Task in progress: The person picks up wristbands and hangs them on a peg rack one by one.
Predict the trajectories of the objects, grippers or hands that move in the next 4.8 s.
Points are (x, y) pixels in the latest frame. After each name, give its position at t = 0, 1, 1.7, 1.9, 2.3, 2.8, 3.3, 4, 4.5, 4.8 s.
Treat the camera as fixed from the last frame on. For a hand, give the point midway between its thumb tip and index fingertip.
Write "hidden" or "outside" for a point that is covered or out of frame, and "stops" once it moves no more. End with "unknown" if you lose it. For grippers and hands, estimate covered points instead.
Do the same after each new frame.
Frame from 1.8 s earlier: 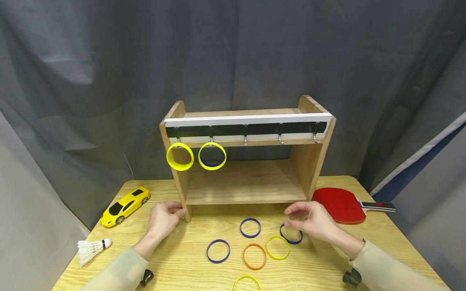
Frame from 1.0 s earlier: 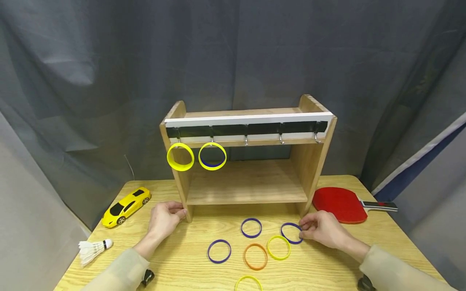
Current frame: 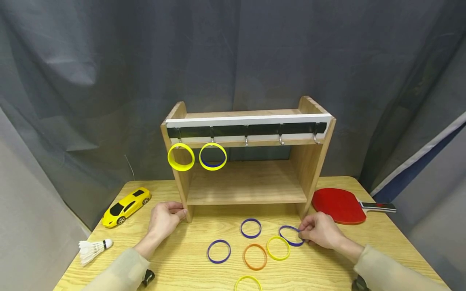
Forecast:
blue wristband: (291, 236) (289, 233) (266, 224) (260, 217) (249, 201) (249, 172) (250, 154) (250, 151) (249, 155) (249, 155)
right hand: (304, 232) (302, 225) (282, 216) (277, 210) (268, 194) (269, 170) (272, 156) (271, 158) (268, 162) (267, 162)

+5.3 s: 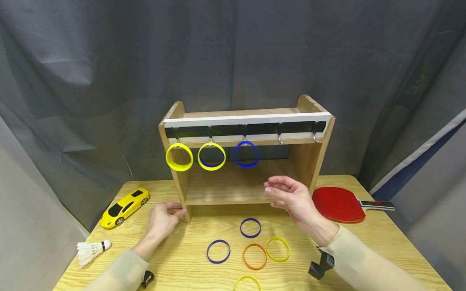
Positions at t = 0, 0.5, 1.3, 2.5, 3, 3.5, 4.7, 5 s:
yellow wristband: (277, 249) (277, 249) (277, 250) (275, 248) (271, 234) (264, 217) (251, 161) (252, 152)
right hand: (272, 186) (284, 234) (287, 241) (284, 236) (283, 224) (280, 211) (270, 166) (270, 160)

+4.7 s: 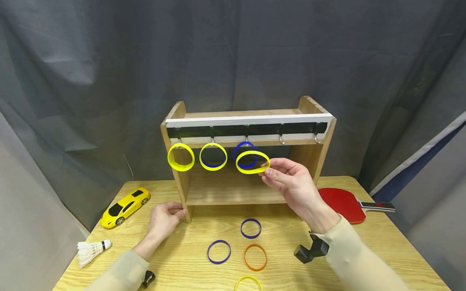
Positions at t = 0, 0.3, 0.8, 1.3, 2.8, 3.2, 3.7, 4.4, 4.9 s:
yellow wristband: (253, 162) (253, 152) (252, 152) (249, 154) stops
right hand: (271, 166) (271, 160) (269, 160) (267, 165) (267, 247) (266, 247) (265, 247) (267, 247) (270, 243)

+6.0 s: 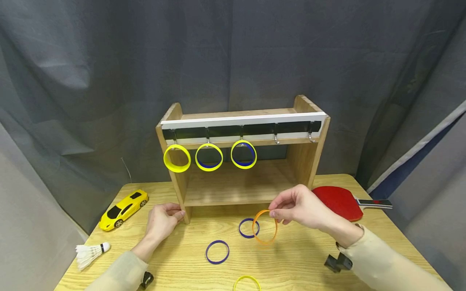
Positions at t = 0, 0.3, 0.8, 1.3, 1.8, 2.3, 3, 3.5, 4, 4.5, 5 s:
orange wristband: (265, 226) (268, 211) (278, 177) (281, 152) (281, 149) (277, 151) stops
right hand: (276, 213) (282, 199) (295, 168) (303, 150) (302, 150) (295, 157) (286, 174) (261, 249) (255, 269) stops

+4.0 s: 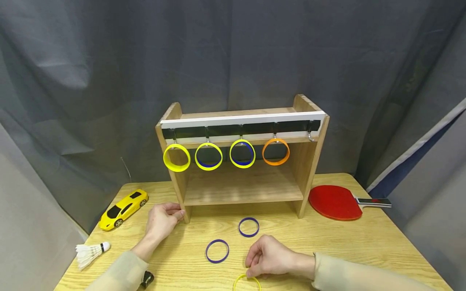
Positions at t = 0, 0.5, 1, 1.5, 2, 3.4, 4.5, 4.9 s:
yellow wristband: (247, 285) (247, 285) (248, 283) (249, 278) (251, 264) (266, 183) (277, 150) (275, 151)
right hand: (255, 268) (253, 272) (254, 271) (258, 264) (262, 249) (283, 175) (296, 154) (291, 159)

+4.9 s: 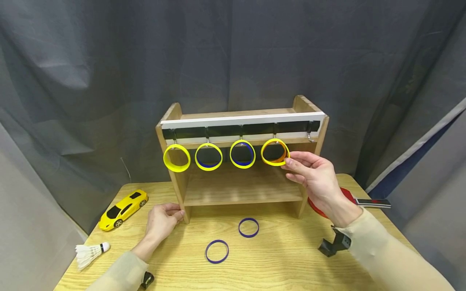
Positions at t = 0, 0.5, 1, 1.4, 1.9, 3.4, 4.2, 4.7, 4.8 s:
blue wristband: (248, 227) (248, 227) (248, 227) (248, 227) (249, 227) (255, 222) (257, 219) (261, 214) (264, 211)
right hand: (291, 159) (289, 165) (271, 211) (264, 230) (260, 233) (264, 227) (265, 222) (271, 211) (274, 208)

